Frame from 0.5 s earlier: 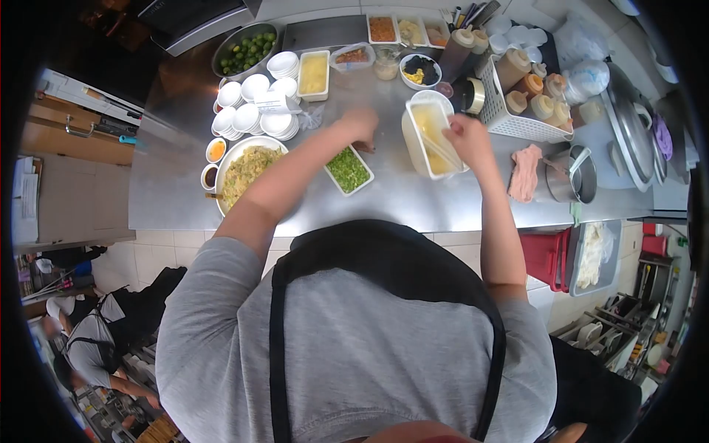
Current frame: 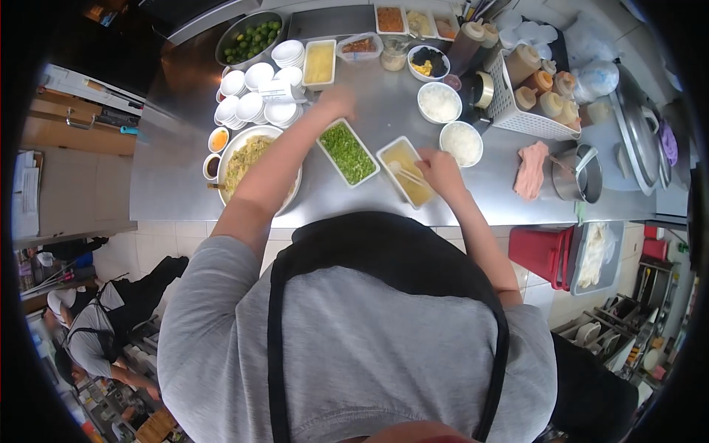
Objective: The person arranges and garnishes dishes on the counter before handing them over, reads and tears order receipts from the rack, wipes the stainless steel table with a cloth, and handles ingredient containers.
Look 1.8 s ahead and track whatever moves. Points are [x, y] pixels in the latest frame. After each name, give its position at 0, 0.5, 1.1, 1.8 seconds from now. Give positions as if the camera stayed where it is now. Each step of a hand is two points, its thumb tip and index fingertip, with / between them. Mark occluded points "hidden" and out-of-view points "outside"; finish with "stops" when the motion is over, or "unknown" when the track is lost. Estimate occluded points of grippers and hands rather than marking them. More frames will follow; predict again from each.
small pale spoon: [404, 173] [405, 171] [401, 63] [352, 39]
clear round container of brown garnish: [350, 84] [357, 61] stops
left hand: [348, 111]/[346, 105] [357, 103]/[357, 96] [340, 46]/[335, 46] [330, 30]/[332, 32]
right hand: [420, 161]/[420, 152] [426, 166]/[427, 164] [431, 69]/[425, 60] [370, 37]/[360, 30]

